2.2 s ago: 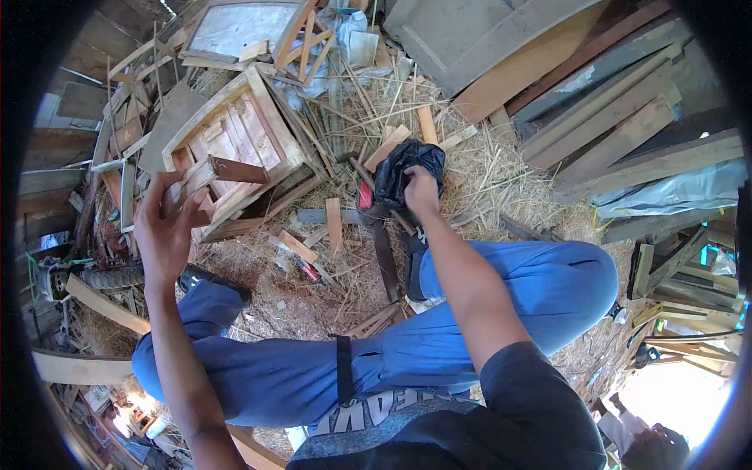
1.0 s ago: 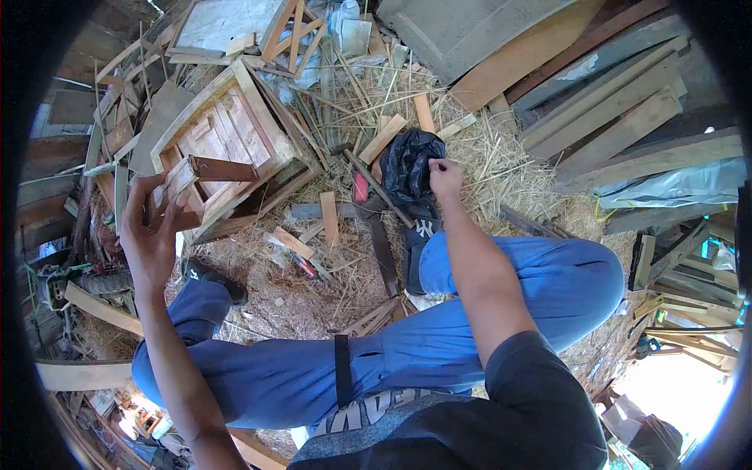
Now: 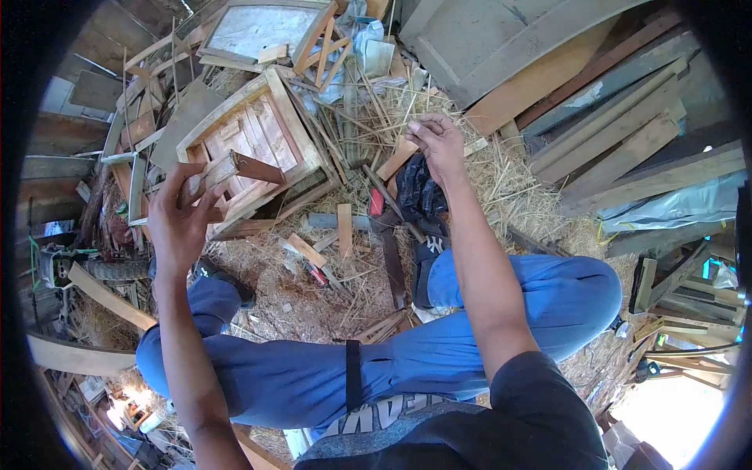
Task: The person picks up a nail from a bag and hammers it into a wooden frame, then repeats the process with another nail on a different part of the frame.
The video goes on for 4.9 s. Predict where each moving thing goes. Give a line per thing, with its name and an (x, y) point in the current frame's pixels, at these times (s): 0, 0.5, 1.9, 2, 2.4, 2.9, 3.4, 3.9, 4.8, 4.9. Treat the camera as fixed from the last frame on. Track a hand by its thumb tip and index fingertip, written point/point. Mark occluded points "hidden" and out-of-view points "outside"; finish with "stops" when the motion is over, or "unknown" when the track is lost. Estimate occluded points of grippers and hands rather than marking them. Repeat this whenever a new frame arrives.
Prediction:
narrow wooden frame with crossbar and legs: (219, 172) (215, 177) (207, 176) (207, 176) (206, 177) (206, 176) (200, 181) (204, 179) stops
small metal nail: (409, 129) (366, 116) (218, 159) (217, 159) (220, 158) (217, 160) (219, 160) (221, 160) (216, 152) (218, 151)
left hand: (213, 183)/(200, 167) (217, 185)/(198, 164) (221, 179)/(197, 166) (221, 178)/(197, 165) (221, 179)/(197, 166) (220, 179)/(197, 166) (217, 175)/(195, 153) (223, 175)/(209, 156) stops
right hand: (414, 122)/(418, 115) (373, 110)/(373, 99) (220, 155)/(218, 147) (220, 156)/(218, 149) (227, 154)/(222, 147) (221, 159)/(217, 150) (227, 157)/(219, 151) (228, 159)/(219, 157) (226, 143)/(208, 139) (227, 132)/(213, 128)

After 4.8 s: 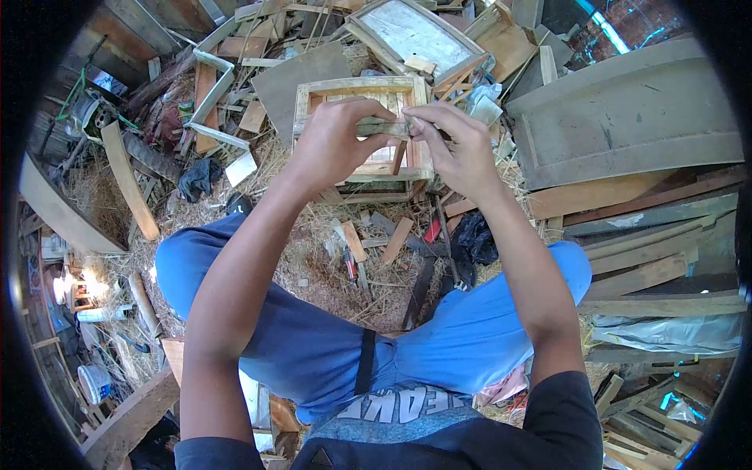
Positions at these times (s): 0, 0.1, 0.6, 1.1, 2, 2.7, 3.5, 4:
hammer with wooden handle: (444, 229) (444, 229) (444, 229) (448, 230) (468, 211) (548, 93) (558, 82) (561, 98)
left hand: (390, 139)/(387, 115) (389, 137)/(386, 114) (394, 144)/(399, 124) (385, 141)/(398, 119) stops
right hand: (419, 121)/(407, 107) (425, 114)/(413, 102) (451, 113)/(444, 114) (445, 209)/(450, 207) (457, 202)/(454, 205) (526, 115)/(509, 110) (525, 126)/(506, 120) (517, 119)/(496, 116)

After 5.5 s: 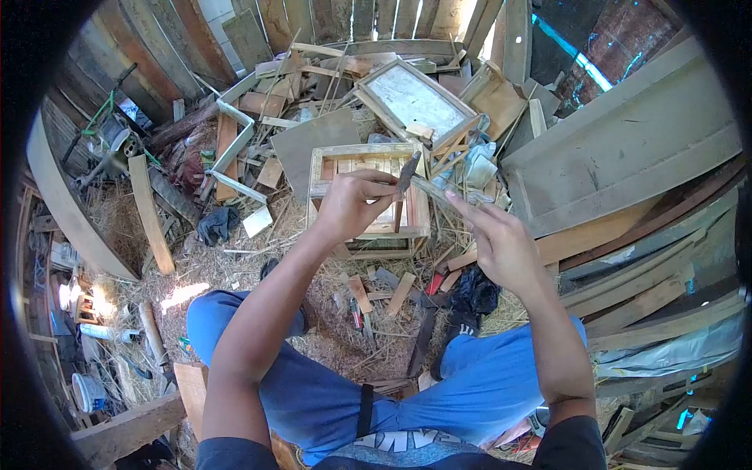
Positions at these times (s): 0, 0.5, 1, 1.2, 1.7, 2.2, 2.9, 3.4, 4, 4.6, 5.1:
hammer with wooden handle: (444, 199) (442, 196) (444, 184) (440, 198) (444, 196) (442, 193) (444, 183) (442, 197) (445, 196) (450, 185) (448, 188)
right hand: (484, 228)/(451, 188) (484, 227)/(452, 182) (479, 227)/(451, 181) (490, 226)/(450, 192) (482, 233)/(449, 187) (480, 230)/(449, 183) (477, 228)/(449, 180) (485, 234)/(450, 191) (483, 231)/(453, 189) (478, 217)/(461, 173) (482, 216)/(457, 178)

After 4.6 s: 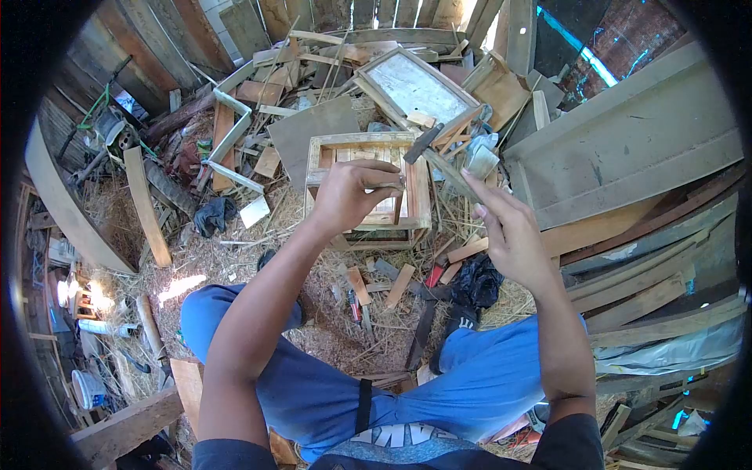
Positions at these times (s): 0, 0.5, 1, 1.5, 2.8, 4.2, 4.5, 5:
hammer with wooden handle: (455, 176) (452, 180) (445, 178) (456, 166) (445, 186) (441, 192) (441, 193) (465, 164)
left hand: (394, 191)/(398, 174) (391, 192)/(400, 177) (392, 191)/(399, 180) (393, 189)/(400, 180) (393, 191)/(387, 170) (395, 194)/(385, 168) stops
right hand: (483, 210)/(466, 164) (487, 210)/(462, 169) (489, 215)/(460, 166) (489, 216)/(461, 165) (492, 225)/(452, 183) (488, 222)/(461, 173) (483, 230)/(452, 180) (485, 216)/(479, 158)

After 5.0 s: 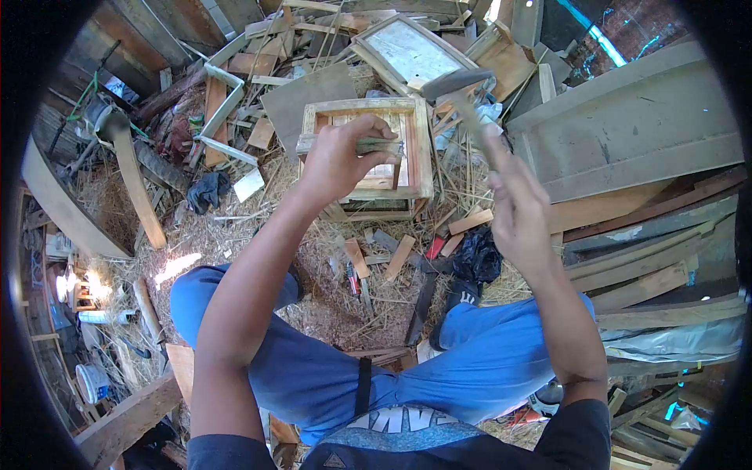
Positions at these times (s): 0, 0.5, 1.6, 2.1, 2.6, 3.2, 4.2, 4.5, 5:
hammer with wooden handle: (476, 127) (466, 138) (457, 143) (455, 145) (456, 145) (454, 146) (453, 150) (458, 143) (457, 145)
left hand: (392, 157)/(380, 133) (381, 158)/(395, 131) (393, 157)/(401, 136) (395, 157)/(405, 135) (393, 159)/(400, 135) (395, 157)/(404, 137) (387, 159)/(391, 139) (392, 158)/(401, 140) (389, 158)/(403, 138)
right hand: (496, 185)/(492, 120) (500, 186)/(477, 130) (491, 188)/(467, 133) (492, 190)/(466, 135) (494, 192)/(465, 135) (491, 191)/(464, 137) (497, 181)/(465, 143) (489, 177)/(470, 135) (490, 178)/(472, 136)

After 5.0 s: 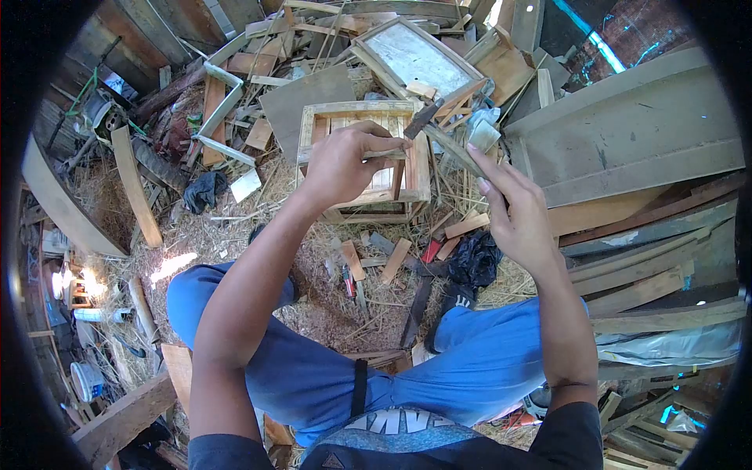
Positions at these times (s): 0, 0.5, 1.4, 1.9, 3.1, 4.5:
hammer with wooden handle: (456, 150) (454, 152) (454, 145) (473, 118) (449, 154) (451, 147)
right hand: (487, 183)/(471, 141) (484, 184)/(469, 143) (486, 184)/(462, 137) (497, 175)/(476, 115) (496, 189)/(455, 144) (493, 185)/(456, 145)

